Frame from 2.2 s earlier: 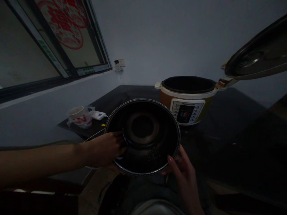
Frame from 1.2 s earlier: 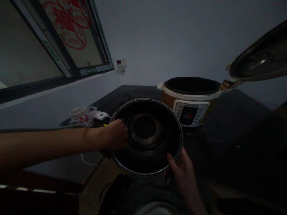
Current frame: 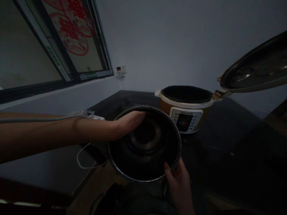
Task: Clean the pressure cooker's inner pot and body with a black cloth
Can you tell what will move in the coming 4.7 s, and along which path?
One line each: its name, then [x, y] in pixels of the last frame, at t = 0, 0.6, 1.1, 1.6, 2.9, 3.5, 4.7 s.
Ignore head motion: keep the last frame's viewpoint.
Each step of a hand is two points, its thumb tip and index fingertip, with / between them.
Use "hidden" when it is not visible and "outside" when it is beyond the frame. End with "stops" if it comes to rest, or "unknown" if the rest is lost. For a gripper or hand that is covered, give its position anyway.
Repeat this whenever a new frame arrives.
black cloth with white edge: [143, 121] [125, 141] [153, 163] [169, 145] [159, 117] [134, 116] [160, 124]
left hand: [136, 120]/[148, 120] [127, 155]/[125, 151] [163, 157]/[167, 173] [172, 134]/[179, 137] [154, 112]/[155, 109] [130, 113]/[132, 102] [156, 116]/[157, 114]
right hand: [163, 161]/[167, 150] [163, 160]/[170, 145] [163, 161]/[170, 145] [162, 162]/[170, 146] [160, 164]/[171, 147] [160, 163]/[170, 147] [158, 167]/[169, 150]

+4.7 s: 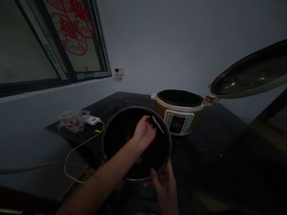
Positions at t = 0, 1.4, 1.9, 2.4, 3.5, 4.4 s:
gold inner pot with black lining: [137, 143] [143, 141] [146, 143] stops
black cloth with white edge: [155, 125] [165, 150] [153, 166] hidden [141, 122] [157, 147]
left hand: [151, 117]/[152, 116] [170, 150]/[173, 136] [157, 168]/[163, 167] unknown
right hand: [151, 166]/[163, 150] [156, 165]/[166, 150] [160, 167]/[174, 152] [163, 167]/[176, 152] [163, 166]/[176, 151] [163, 162]/[176, 149]

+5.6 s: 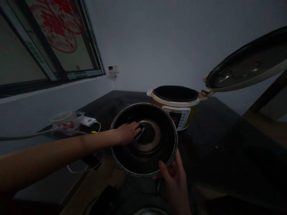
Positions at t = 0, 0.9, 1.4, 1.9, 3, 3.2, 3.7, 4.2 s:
black cloth with white edge: [137, 131] [146, 133] [153, 128] [140, 124] [155, 134] [154, 141] [146, 138] [142, 126]
left hand: [135, 139]/[140, 131] [139, 145]/[150, 136] [146, 140]/[156, 132] [137, 137]/[145, 128] [152, 145]/[159, 139] [152, 149]/[157, 144] [143, 144]/[150, 142] [137, 130]/[145, 126]

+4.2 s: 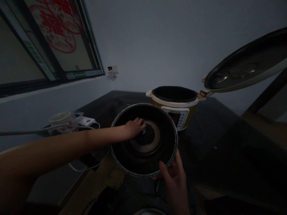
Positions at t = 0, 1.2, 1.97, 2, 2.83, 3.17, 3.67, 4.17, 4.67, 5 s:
gold inner pot with black lining: [144, 140] [144, 140] [146, 141] [145, 141] [143, 141] [143, 140] [139, 138] [133, 133] stops
black cloth with white edge: [141, 126] [158, 147] [147, 121] [147, 121] [132, 134] [138, 152] [141, 154] [137, 149] [133, 134] [131, 129]
left hand: [136, 130]/[144, 126] [153, 156]/[161, 147] [144, 129]/[152, 126] [143, 129]/[151, 125] [130, 145]/[130, 143] [133, 163]/[134, 155] [130, 160]/[134, 159] [132, 150]/[137, 153] [128, 129]/[134, 129] [126, 122]/[132, 119]
right hand: [160, 160]/[173, 145] [161, 161]/[173, 146] [163, 160]/[174, 146] [162, 160]/[174, 146] [161, 160]/[172, 146] [160, 160]/[171, 145] [157, 154]/[168, 138] [152, 139]/[158, 125] [150, 132]/[152, 121] [151, 130]/[152, 122]

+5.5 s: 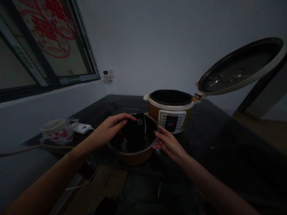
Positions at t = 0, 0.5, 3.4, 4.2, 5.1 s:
gold inner pot with black lining: [133, 139] [133, 139] [145, 155] [160, 158] [165, 157]
black cloth with white edge: [135, 128] [186, 159] hidden [187, 175] [164, 172]
left hand: [128, 122]/[135, 121] [174, 156]/[187, 156] [111, 148]/[121, 146] [131, 156]/[140, 153] [134, 164]/[140, 158]

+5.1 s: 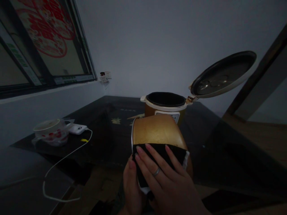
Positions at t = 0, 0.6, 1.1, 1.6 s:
gold inner pot with black lining: [161, 152] [156, 153] [154, 153] [159, 158]
black cloth with white edge: [159, 164] [173, 159] [153, 150] [146, 127]
left hand: [132, 159]/[137, 155] [126, 155]/[135, 154] [126, 155]/[134, 152] [127, 159]/[136, 156]
right hand: [144, 180]/[136, 157] [160, 178]/[151, 152] [142, 174]/[130, 148] [144, 135]/[134, 123]

